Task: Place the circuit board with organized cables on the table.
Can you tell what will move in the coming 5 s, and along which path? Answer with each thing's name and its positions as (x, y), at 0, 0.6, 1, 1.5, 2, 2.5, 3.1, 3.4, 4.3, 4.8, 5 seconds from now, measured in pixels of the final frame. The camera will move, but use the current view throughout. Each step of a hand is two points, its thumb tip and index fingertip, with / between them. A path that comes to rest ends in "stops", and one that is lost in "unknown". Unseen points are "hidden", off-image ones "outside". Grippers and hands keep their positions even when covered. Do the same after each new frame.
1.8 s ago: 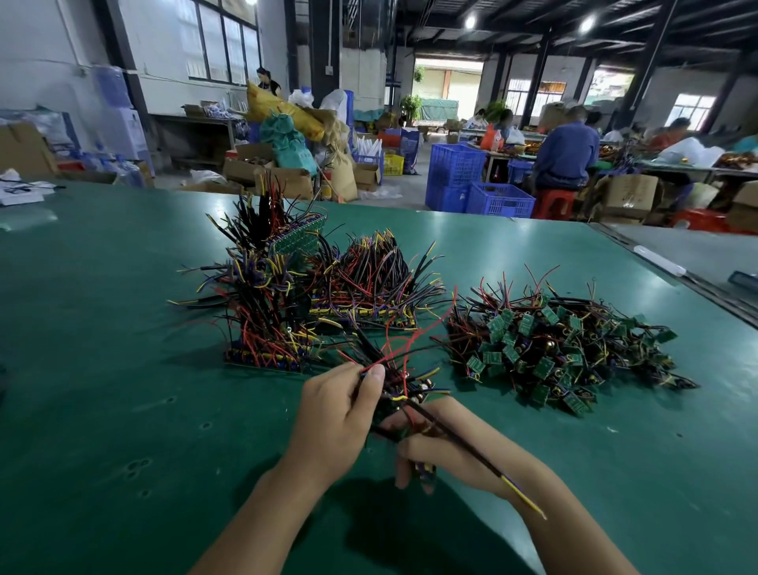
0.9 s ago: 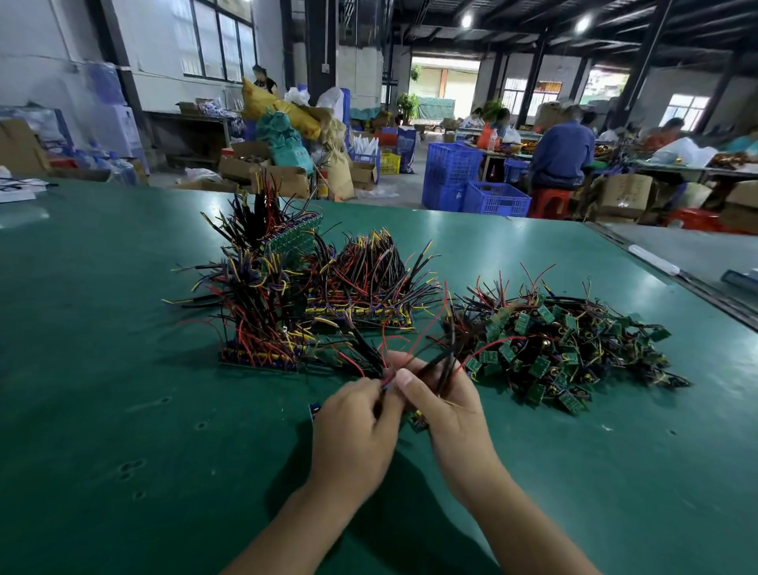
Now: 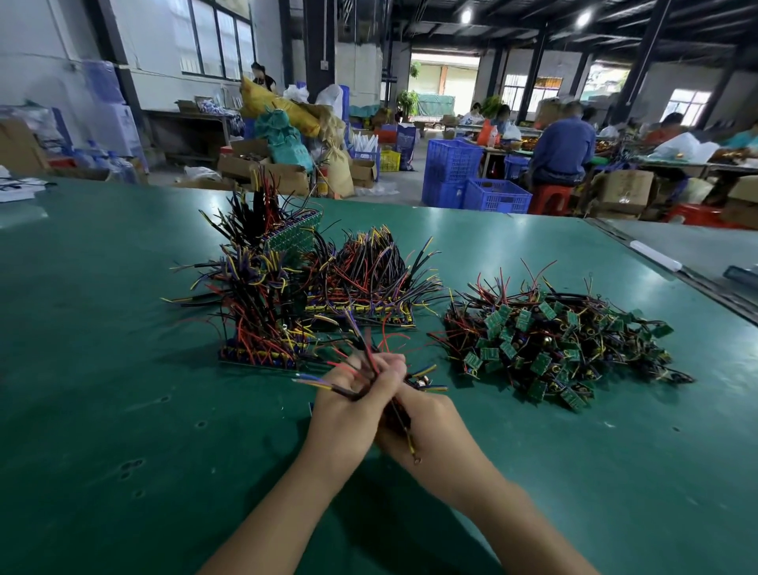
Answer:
small circuit board pair with cables: (393, 410) (376, 416) (393, 409) (451, 396) (439, 391) (437, 387) (384, 356) (377, 370) (373, 371) (373, 366) (402, 318)
left hand: (396, 368)/(404, 368) (359, 342)/(397, 352) (403, 364)/(417, 356) (404, 413)/(411, 376) (451, 406)/(442, 357) (434, 397)/(445, 371) (392, 366)/(394, 348) (383, 379)/(392, 369) (372, 378)/(372, 368) (364, 345)/(373, 329) (332, 338)/(346, 326)
right hand: (374, 426)/(364, 403) (380, 425)/(377, 393) (376, 404)/(378, 409) (474, 332)/(449, 345) (459, 345)/(410, 340) (460, 341)/(423, 340) (459, 346)/(478, 338) (404, 374)/(432, 308) (412, 377)/(409, 361) (410, 380)/(409, 376) (438, 344)/(430, 325)

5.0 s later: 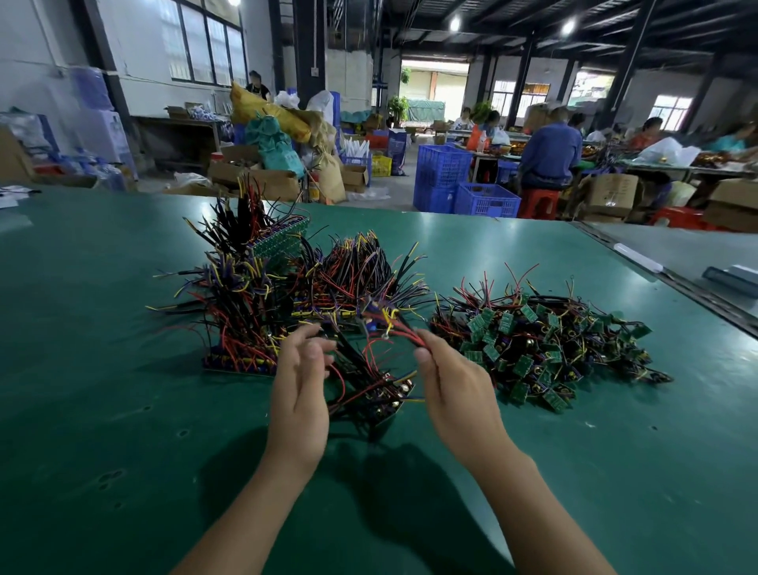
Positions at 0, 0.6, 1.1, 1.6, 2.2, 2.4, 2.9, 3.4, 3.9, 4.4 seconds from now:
small circuit board pair with cables: (384, 322) (494, 284) hidden hidden hidden hidden hidden hidden hidden hidden
small circuit board pair with cables: (339, 410) (339, 410) (339, 410) (322, 401) (397, 409) (413, 414) (418, 437) (408, 443) (410, 453) (380, 416)
left hand: (312, 343)/(327, 331) (294, 353)/(310, 363) (312, 383)/(306, 398) (335, 408)/(334, 379) (373, 396)/(369, 386) (387, 411)/(394, 397) (413, 423)/(410, 413) (400, 421)/(401, 415) (393, 423)/(403, 418) (368, 384)/(373, 382)
right hand: (419, 348)/(412, 329) (521, 305)/(513, 287) (482, 288)/(500, 308) (433, 352)/(430, 340) (429, 385)/(420, 381) (411, 394)/(402, 410) (402, 417)/(399, 417) (403, 427)/(402, 429) (401, 423)/(396, 435) (432, 396)/(418, 381)

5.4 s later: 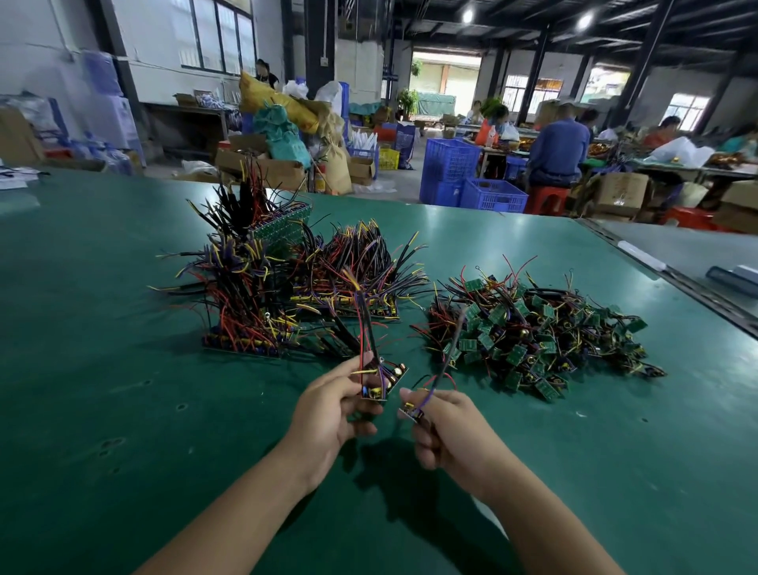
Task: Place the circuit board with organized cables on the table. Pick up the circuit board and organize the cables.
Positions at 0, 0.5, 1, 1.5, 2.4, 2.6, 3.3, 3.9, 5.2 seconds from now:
small circuit board pair with cables: (374, 387) (396, 400) (387, 397) (383, 390) (378, 434) (382, 389) (356, 368) (458, 234) (474, 282)
left hand: (358, 387)/(376, 355) (421, 410)/(405, 387) (399, 393)/(400, 375) (381, 375)/(392, 388) (390, 417)/(376, 434) (382, 363)/(382, 374) (377, 370)/(369, 358) (376, 362)/(359, 340) (348, 385)/(351, 357)
right hand: (398, 395)/(404, 415) (412, 407)/(403, 431) (404, 402)/(393, 431) (401, 398)/(402, 435) (387, 434)/(372, 403) (397, 407)/(384, 385) (396, 402)/(375, 391) (506, 265)/(490, 244) (460, 303)/(466, 291)

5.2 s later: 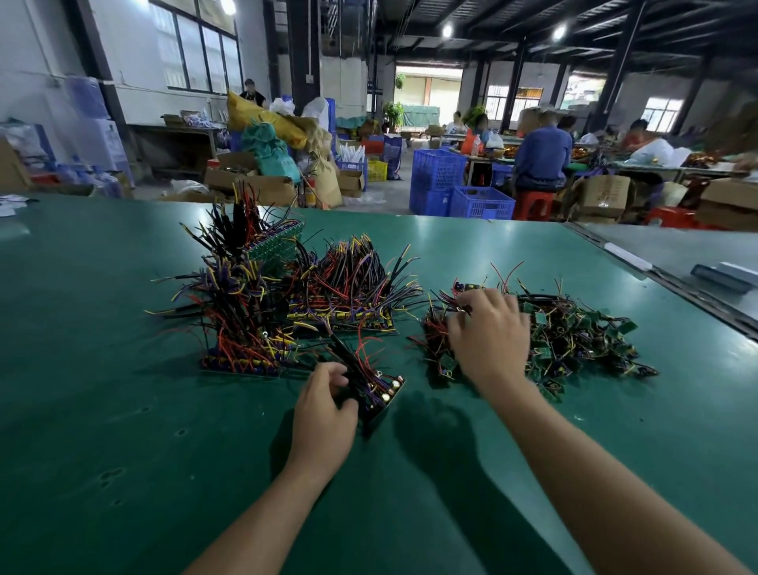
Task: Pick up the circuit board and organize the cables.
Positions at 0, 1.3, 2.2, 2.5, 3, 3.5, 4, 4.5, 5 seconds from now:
bunch of small wired circuit boards: hidden (494, 243) (328, 378) (330, 376) (328, 378) (327, 377) (326, 375) (320, 374) (325, 376)
single small circuit board with black cable: hidden hidden hidden hidden (481, 282) (499, 289) (459, 259) hidden hidden
left hand: (348, 401)/(350, 373) (350, 396)/(350, 371) (330, 355)/(347, 365) (335, 360)/(352, 368) (332, 361)/(348, 370) (332, 362)/(349, 369) (332, 363)/(343, 371) (329, 358)/(355, 370) (338, 362)/(353, 362)
right hand: (455, 314)/(459, 301) (520, 277)/(516, 293) (510, 287)/(525, 306) (488, 296)/(523, 321) (490, 293)/(516, 315) (513, 301)/(522, 299) (472, 294)/(482, 284) (474, 291)/(477, 303) (503, 304)/(518, 323)

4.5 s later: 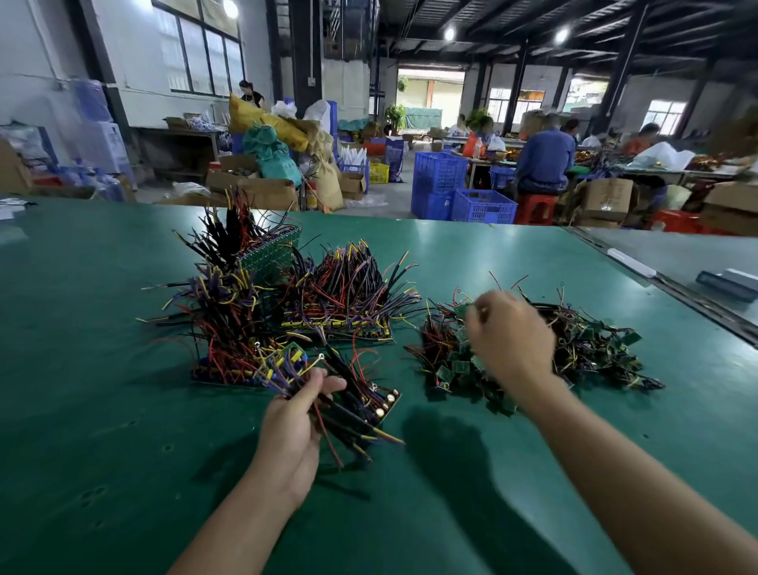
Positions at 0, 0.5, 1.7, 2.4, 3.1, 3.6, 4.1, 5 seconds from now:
bunch of small wired circuit boards: (310, 389) (317, 391) (314, 394) (353, 438) (351, 372) (495, 280) hidden hidden
left hand: (321, 372)/(347, 385) (330, 376)/(345, 376) (337, 372)/(323, 409) (378, 458)/(363, 452) (290, 355)/(361, 378) (286, 351)/(334, 360) (302, 364)/(313, 370) (341, 406)/(321, 387)
right hand: (472, 302)/(475, 313) (502, 314)/(517, 334) (389, 406)/(368, 386) (374, 433)/(364, 412) (385, 374)/(358, 355) (507, 292)/(499, 294) (446, 291)/(474, 319) (398, 413)/(398, 406)

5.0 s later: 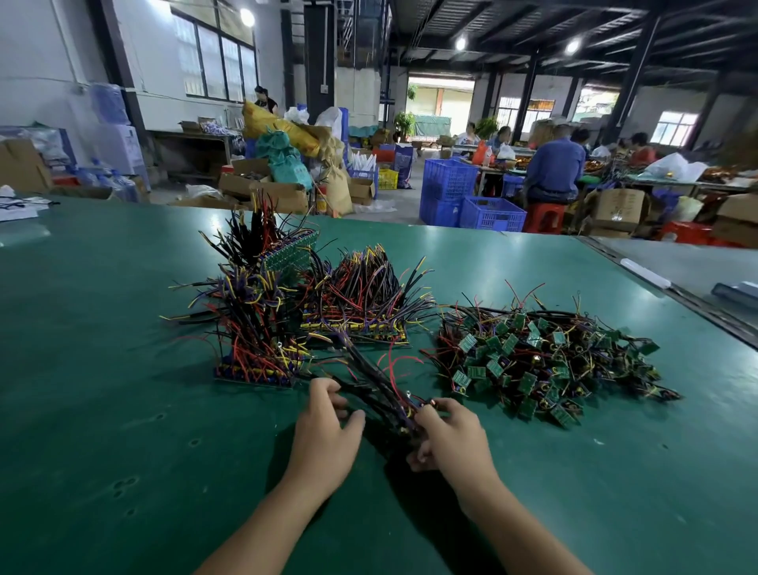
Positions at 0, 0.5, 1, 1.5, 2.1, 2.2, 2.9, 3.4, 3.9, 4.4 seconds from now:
left hand: (362, 407)/(343, 388) (406, 431)/(395, 396) (410, 424)/(413, 422) (403, 433)/(411, 426) (399, 434)/(402, 425) (400, 432)/(405, 426) (406, 422)/(393, 412) (397, 400)/(386, 407) (389, 382)/(390, 415) (376, 379)/(389, 419)
right hand: (418, 416)/(417, 409) (421, 420)/(406, 410) (412, 404)/(406, 408) (413, 411)/(403, 402) (410, 416)/(392, 409) (407, 412)/(394, 406) (406, 434)/(393, 394) (415, 404)/(408, 395) (402, 379)/(389, 420) (397, 391)/(387, 402)

